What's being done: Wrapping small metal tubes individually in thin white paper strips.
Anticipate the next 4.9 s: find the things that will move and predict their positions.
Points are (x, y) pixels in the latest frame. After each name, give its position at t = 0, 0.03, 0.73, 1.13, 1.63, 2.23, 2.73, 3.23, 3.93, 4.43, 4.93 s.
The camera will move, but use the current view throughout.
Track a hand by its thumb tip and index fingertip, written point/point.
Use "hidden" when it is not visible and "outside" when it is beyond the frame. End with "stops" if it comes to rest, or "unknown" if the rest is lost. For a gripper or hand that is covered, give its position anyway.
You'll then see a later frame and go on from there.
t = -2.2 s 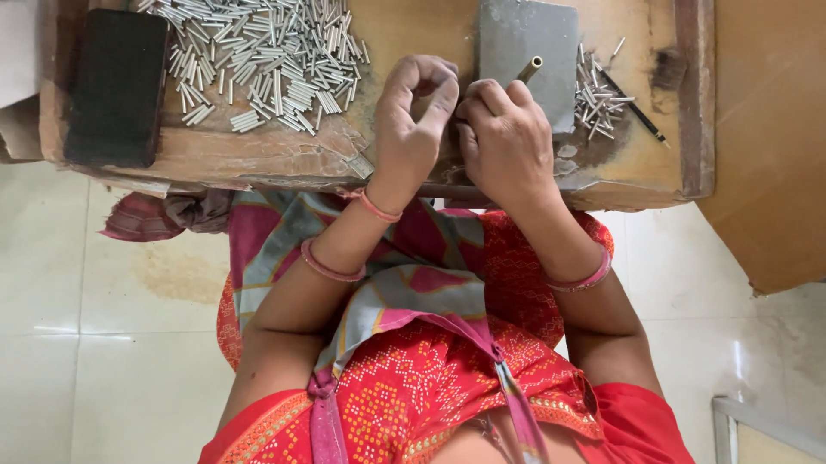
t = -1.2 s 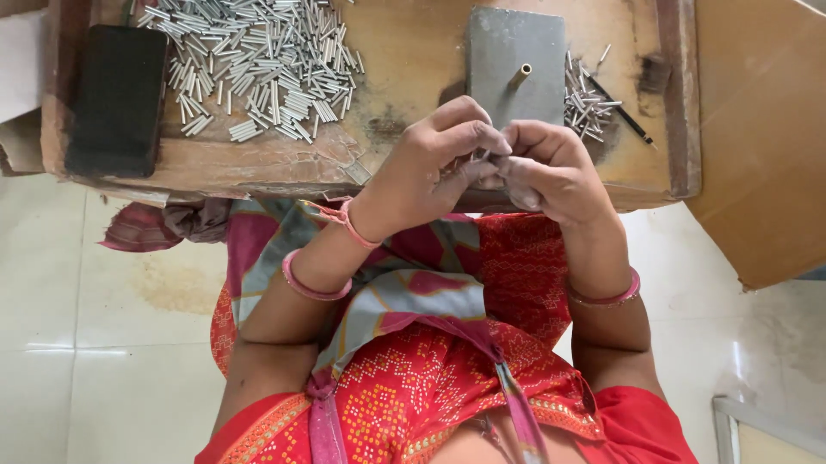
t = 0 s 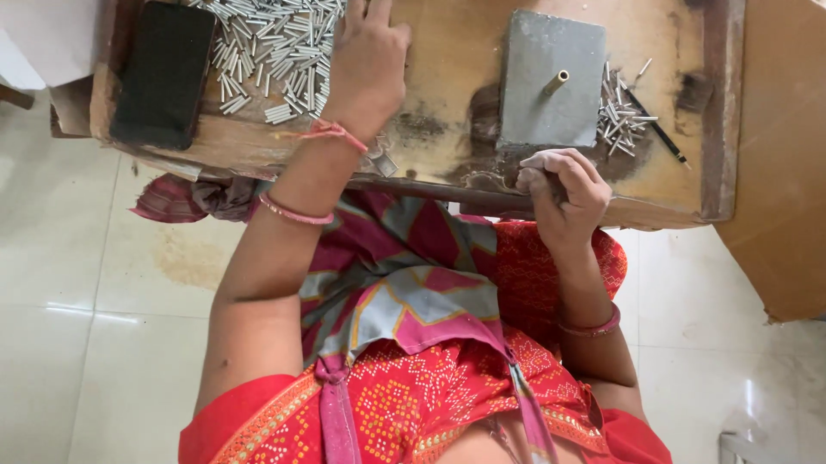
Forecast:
small metal tube: hidden hidden hidden hidden hidden (540, 187) (539, 194) (540, 195) (560, 210) (565, 219) (568, 230)
thin white paper strip: (529, 168) (529, 167) (534, 157) (530, 155) (547, 167) (549, 189) (543, 195) hidden hidden hidden hidden
left hand: (387, 62)/(399, 45) (389, 55)/(396, 45) (404, 75)/(411, 63) (509, 156)/(521, 151) (528, 185)/(543, 163) (530, 194)/(524, 185) (532, 200)/(521, 193) (531, 198)/(522, 192) (554, 209)/(534, 213) (558, 216)/(538, 211) (565, 227)/(543, 224)
right hand: (531, 167)/(534, 164) (531, 166)/(535, 163) (533, 160)/(534, 157) (535, 161)/(532, 161) (554, 175)/(548, 175) (564, 203)/(566, 196) (557, 200)/(559, 194) (546, 203)/(570, 161) (561, 212)/(575, 208) (569, 217)/(584, 220) (571, 225)/(585, 233)

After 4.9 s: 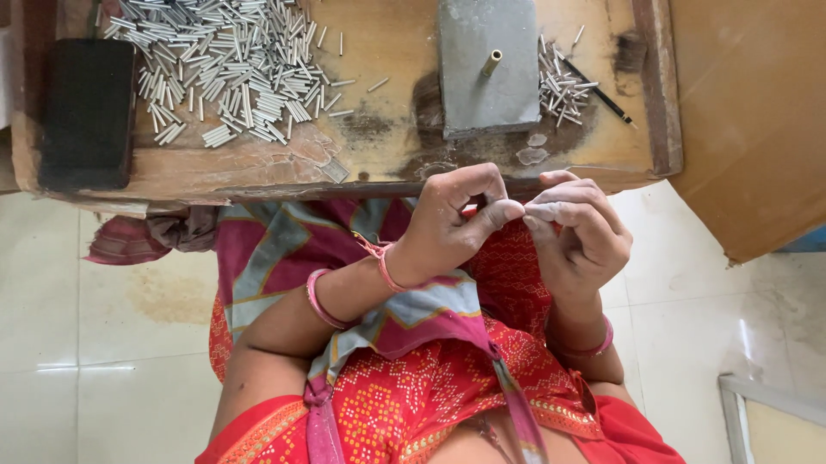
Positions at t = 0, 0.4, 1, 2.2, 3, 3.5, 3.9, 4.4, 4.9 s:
small metal tube: (524, 210) (520, 212) (525, 225) (514, 202) (512, 196) (512, 199) (511, 203) hidden hidden
left hand: (520, 208)/(499, 209) (512, 213)/(494, 208) (518, 228)/(495, 225) (509, 212)/(490, 211) (506, 207)/(490, 207) (503, 202)/(485, 217) (511, 211)/(493, 213) (507, 218)/(489, 215) (436, 91)/(435, 80)
right hand: (526, 206)/(540, 211) (523, 207)/(536, 207) (526, 224)/(536, 220) (509, 219)/(520, 214) (512, 213)/(520, 208) (514, 210)/(523, 202) (512, 212)/(521, 209) (518, 214)/(521, 210) (548, 117)/(551, 111)

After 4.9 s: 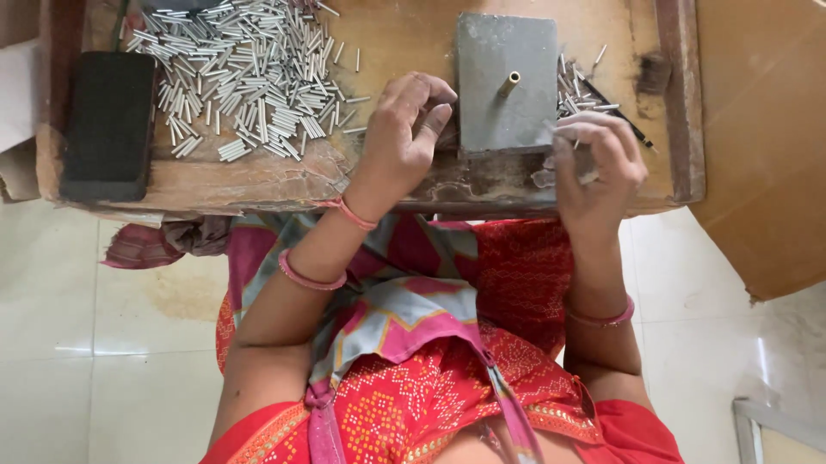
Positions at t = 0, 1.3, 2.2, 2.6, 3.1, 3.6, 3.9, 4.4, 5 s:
thin white paper strip: hidden hidden (485, 169) (478, 165) (504, 201) (533, 189) (526, 191) (534, 188) (536, 194)
left hand: (445, 111)/(446, 101) (426, 97)/(424, 86) (470, 177)/(476, 161) (464, 160)/(457, 159) (500, 205)/(498, 210) (412, 144)/(404, 136) (395, 145)/(380, 119) (411, 157)/(398, 134) (415, 156)/(405, 135)
right hand: (557, 140)/(560, 135) (442, 111)/(444, 100) (492, 167)/(491, 165) (464, 242)/(468, 239) (501, 211)/(514, 208) (541, 184)/(544, 186) (537, 185)/(539, 188) (539, 188)/(545, 186) (540, 192)/(550, 193)

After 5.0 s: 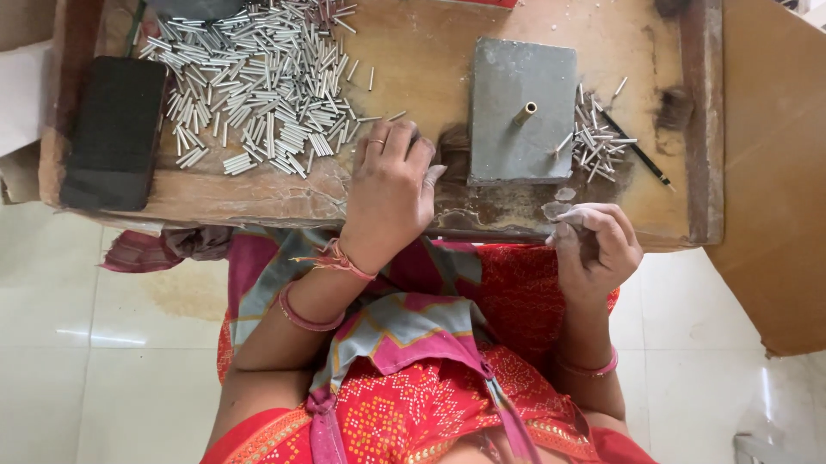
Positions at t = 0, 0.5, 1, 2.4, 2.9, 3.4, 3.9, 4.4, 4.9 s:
thin white paper strip: (559, 220) (556, 223) (554, 226) (548, 231) (548, 232) (548, 231) (543, 205) (522, 207) (518, 195)
left hand: (436, 173)/(428, 152) (438, 178)/(428, 156) (438, 181)/(429, 157) (436, 182)/(428, 161) (437, 183)/(428, 161) (437, 182)/(427, 160) (491, 195)/(493, 181) (516, 212)/(512, 218) (405, 111)/(406, 94)
right hand: (563, 219)/(573, 221) (561, 220)/(566, 217) (560, 222)/(568, 220) (555, 226)/(561, 225) (557, 229)/(561, 227) (554, 228)/(561, 226) (551, 207)/(550, 203) (520, 222)/(533, 210) (520, 199)/(526, 192)

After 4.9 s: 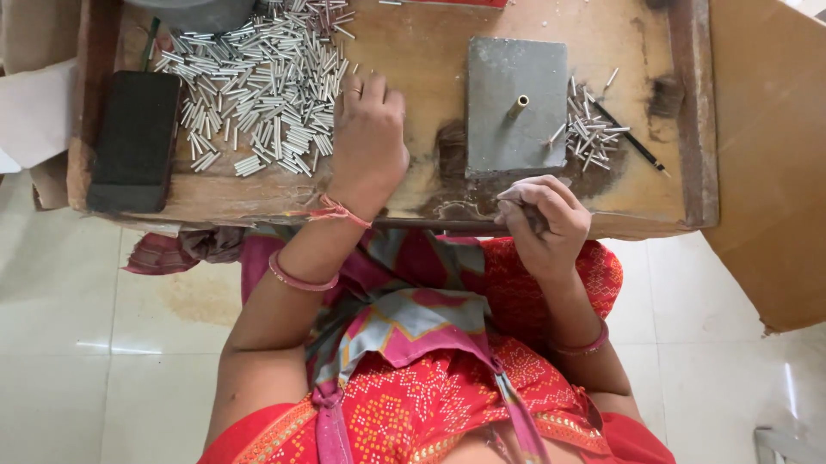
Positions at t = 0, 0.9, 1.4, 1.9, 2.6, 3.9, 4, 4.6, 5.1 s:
thin white paper strip: (503, 197) (508, 193) (519, 207) (511, 209) hidden hidden hidden hidden hidden
left hand: (394, 125)/(394, 109) (495, 211)/(510, 190) (495, 210)/(501, 202) (498, 213)/(487, 207) (496, 206)/(487, 200) (516, 210)/(520, 203) (512, 209)/(515, 202) (514, 216)/(516, 213) (500, 216)/(502, 210)
right hand: (505, 201)/(510, 194) (518, 200)/(514, 196) (529, 216)/(532, 209) (527, 212)/(525, 207) (519, 214)/(526, 185) (521, 213)/(549, 189) (525, 217)/(539, 202) (531, 211)/(539, 210) (528, 207)/(527, 202)

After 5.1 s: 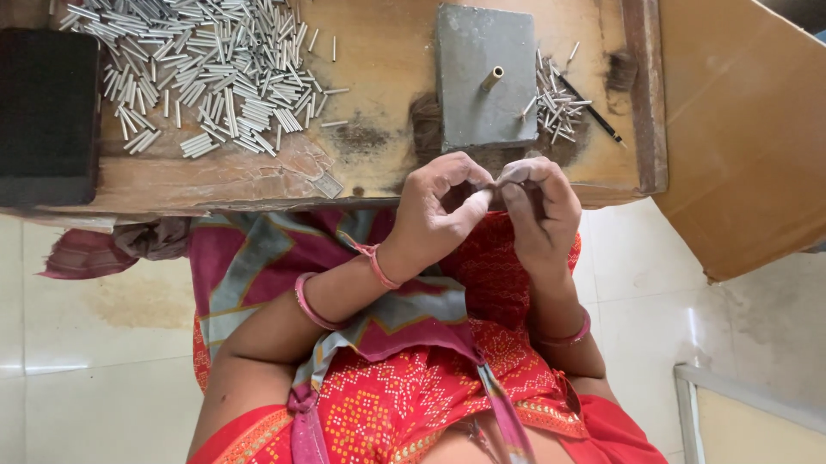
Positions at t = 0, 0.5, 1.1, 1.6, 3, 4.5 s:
small metal tube: (497, 187) hidden hidden (442, 183) hidden hidden
left hand: (483, 196)/(486, 189) (430, 202)/(433, 190) (422, 205)/(428, 180) (437, 188)/(440, 162) (472, 140)/(437, 85) (461, 161)/(462, 156)
right hand: (510, 186)/(511, 180) (513, 196)/(518, 193) (454, 170)/(450, 158) (459, 191)/(462, 183) (544, 105)/(550, 99) (485, 167)/(479, 158)

